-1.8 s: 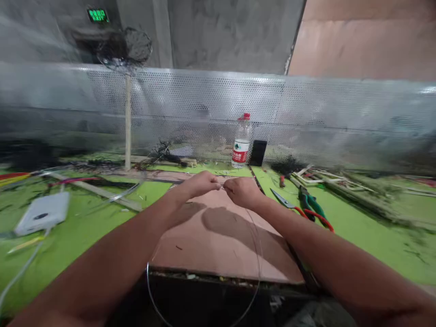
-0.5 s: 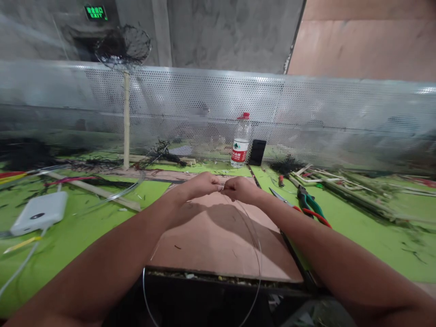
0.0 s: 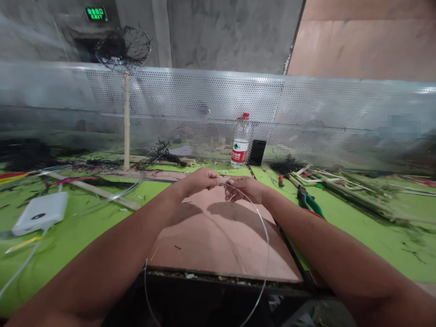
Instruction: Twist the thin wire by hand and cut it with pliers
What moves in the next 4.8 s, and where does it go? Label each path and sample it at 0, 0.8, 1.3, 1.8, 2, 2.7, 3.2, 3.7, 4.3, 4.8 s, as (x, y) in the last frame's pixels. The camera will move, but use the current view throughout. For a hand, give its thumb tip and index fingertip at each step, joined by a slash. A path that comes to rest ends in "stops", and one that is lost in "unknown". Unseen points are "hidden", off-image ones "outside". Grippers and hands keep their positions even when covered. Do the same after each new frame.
thin silver wire hoop: (268, 250) (273, 249) (267, 251) (258, 252) (267, 250) (262, 252) (257, 254) (265, 243) stops
left hand: (224, 182)/(215, 188) (223, 178)/(215, 185) (223, 183)/(213, 187) (217, 189)/(210, 190) (221, 185)/(213, 189) (222, 187)/(216, 192) (217, 188)/(211, 189) (217, 177)/(215, 179) (219, 183)/(221, 183) (217, 185)/(210, 189)
right hand: (230, 182)/(227, 187) (233, 190)/(227, 191) (229, 186)/(229, 189) (227, 186)/(229, 189) (234, 173)/(232, 182) (228, 186)/(228, 194) (221, 190)/(228, 195) (227, 183)/(228, 187) (228, 185)/(228, 191) (226, 188)/(228, 194)

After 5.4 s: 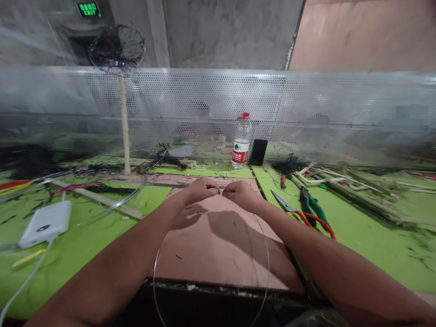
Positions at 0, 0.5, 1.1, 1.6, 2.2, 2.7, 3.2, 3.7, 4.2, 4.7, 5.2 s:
thin silver wire hoop: (268, 260) (269, 260) (275, 254) (283, 251) (285, 252) (274, 259) (271, 254) (270, 253) stops
left hand: (214, 194)/(212, 197) (214, 194)/(219, 197) (217, 189)/(213, 195) (221, 189)/(214, 196) (222, 189)/(216, 196) (218, 200)/(215, 201) (218, 193)/(210, 197) (217, 192)/(209, 194) (216, 191)/(209, 193) stops
right hand: (227, 195)/(231, 200) (227, 194)/(229, 200) (228, 190)/(228, 193) (225, 195)/(221, 194) (222, 193)/(229, 199) (228, 197)/(230, 200) (233, 182)/(236, 192) (226, 197)/(222, 192) (226, 196)/(221, 189) (226, 195)/(222, 187) (225, 199)/(226, 196)

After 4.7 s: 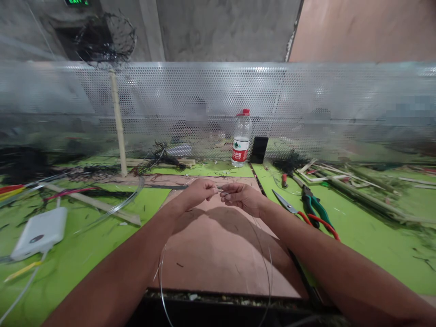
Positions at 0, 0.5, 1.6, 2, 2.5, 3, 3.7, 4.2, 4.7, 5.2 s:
thin silver wire hoop: (270, 260) (270, 260) (271, 262) (266, 263) (268, 263) (269, 261) (276, 264) (278, 260) (279, 260) (263, 264)
right hand: (227, 199)/(223, 189) (225, 202)/(226, 199) (227, 196)/(226, 203) (224, 200)/(226, 205) (226, 203)/(227, 203) (226, 202)/(224, 204) (225, 198)/(228, 201) (229, 189)/(223, 202) (225, 191)/(226, 196) (229, 199)/(227, 200)

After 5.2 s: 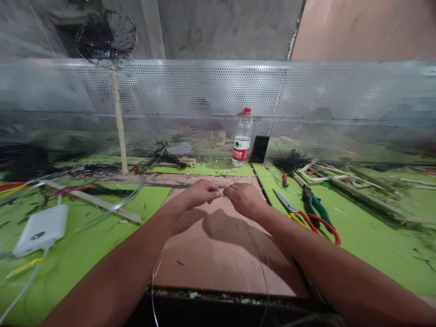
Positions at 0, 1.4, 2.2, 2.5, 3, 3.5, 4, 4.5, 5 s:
thin silver wire hoop: (263, 263) (266, 263) (267, 263) (261, 263) (277, 265) (277, 260) (274, 261) stops
right hand: (230, 198)/(228, 199) (227, 197)/(230, 205) (229, 197)/(227, 201) (226, 199)/(228, 206) (226, 199)/(231, 202) (233, 180)/(231, 198) (228, 191)/(225, 192) stops

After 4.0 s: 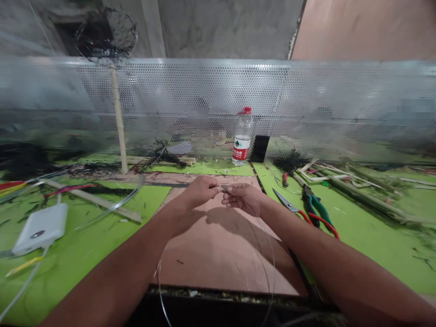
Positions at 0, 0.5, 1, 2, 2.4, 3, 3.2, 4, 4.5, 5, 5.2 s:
left hand: (220, 191)/(211, 194) (221, 191)/(213, 197) (224, 195)/(219, 202) (223, 191)/(213, 197) (223, 193)/(217, 198) (218, 199)/(214, 204) (219, 195)/(214, 201) (219, 192)/(210, 196) (223, 193)/(213, 198) (223, 193)/(215, 199) (222, 192)/(217, 198)
right hand: (228, 190)/(224, 191) (227, 192)/(226, 195) (228, 190)/(226, 200) (230, 188)/(228, 199) (227, 190)/(230, 202) (224, 200)/(230, 203) (225, 194)/(230, 201) (229, 196)/(222, 195) (230, 190)/(228, 195) (227, 192)/(229, 199) (228, 192)/(229, 199)

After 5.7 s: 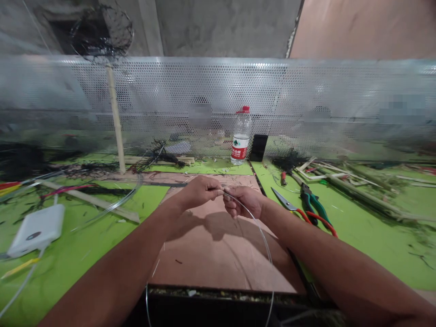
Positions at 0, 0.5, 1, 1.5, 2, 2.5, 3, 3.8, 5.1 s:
thin silver wire hoop: (271, 260) (266, 262) (264, 260) (271, 254) (271, 255) (281, 258) (278, 257) (281, 260) (278, 262)

